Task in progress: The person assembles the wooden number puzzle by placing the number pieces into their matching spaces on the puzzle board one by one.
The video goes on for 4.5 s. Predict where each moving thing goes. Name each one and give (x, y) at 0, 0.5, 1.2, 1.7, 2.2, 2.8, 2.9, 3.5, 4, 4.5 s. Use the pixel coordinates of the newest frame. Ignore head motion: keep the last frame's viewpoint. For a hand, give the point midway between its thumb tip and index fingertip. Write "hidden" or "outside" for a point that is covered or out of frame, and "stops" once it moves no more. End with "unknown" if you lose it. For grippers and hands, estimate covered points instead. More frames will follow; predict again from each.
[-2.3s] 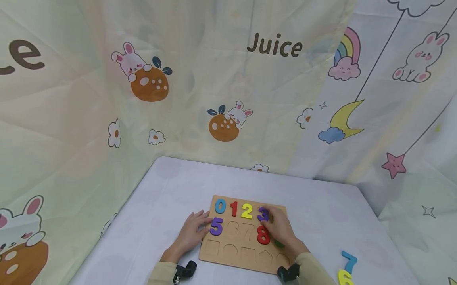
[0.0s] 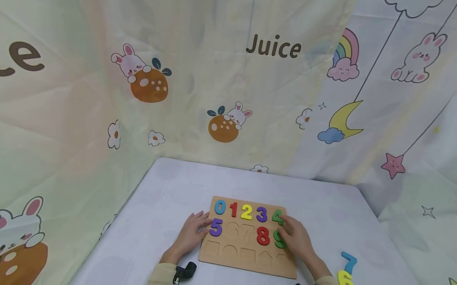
right hand: (281, 223) (295, 230) (314, 240) (329, 245) (342, 252) (353, 268) (355, 268) (358, 272) (355, 269) (351, 267)

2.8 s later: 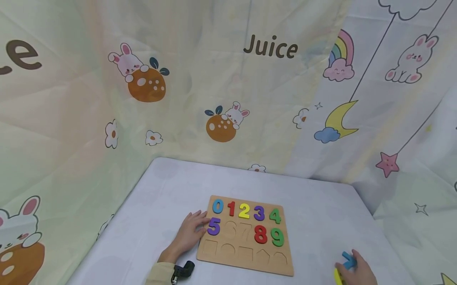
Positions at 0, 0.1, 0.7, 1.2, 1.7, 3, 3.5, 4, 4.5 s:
blue number 7 piece: (349, 260) (349, 260) (350, 260) (347, 258) (345, 256) (323, 244) (311, 240) (297, 237) (290, 236)
right hand: (349, 265) (351, 265) (353, 269) (351, 266) (347, 264) (325, 248) (312, 244) (299, 240) (290, 240)

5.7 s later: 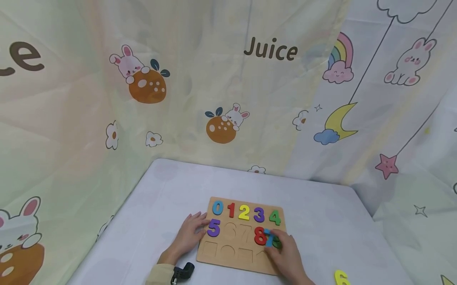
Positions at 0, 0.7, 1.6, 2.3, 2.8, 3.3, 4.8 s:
blue number 7 piece: (270, 237) (255, 236) (246, 233) stops
right hand: (269, 240) (255, 239) (247, 235) (245, 234) (245, 234) (244, 234) (283, 240)

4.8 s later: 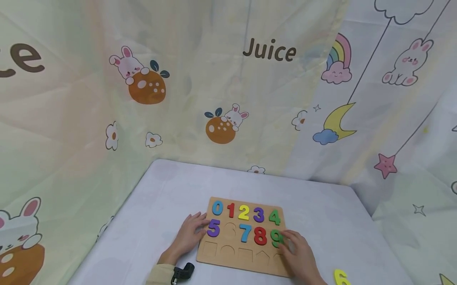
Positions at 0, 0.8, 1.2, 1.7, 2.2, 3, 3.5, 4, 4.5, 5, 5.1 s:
yellow number 6 piece: (341, 278) (341, 278) (341, 278) (341, 278) (339, 277) (341, 280) (330, 271) (318, 260) (296, 241) (283, 239) (282, 238)
right hand: (282, 240) (312, 251) (325, 258) (330, 264) (330, 272) (335, 280) (327, 274) (315, 261) (295, 242) (282, 238) (281, 238)

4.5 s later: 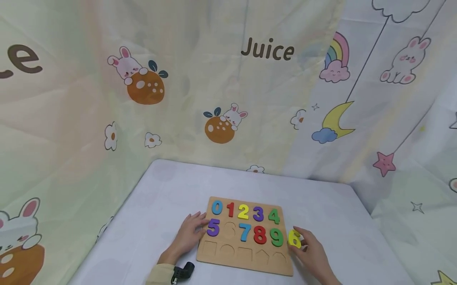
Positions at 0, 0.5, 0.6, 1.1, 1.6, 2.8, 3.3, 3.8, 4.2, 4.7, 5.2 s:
yellow number 6 piece: (295, 239) (283, 237) (281, 237) (271, 236) (260, 236) (238, 233) (234, 232) (231, 231) (230, 229) (229, 229) hidden
right hand: (294, 240) (281, 237) (281, 236) (270, 236) (258, 238) (236, 236) (231, 234) (229, 233) stops

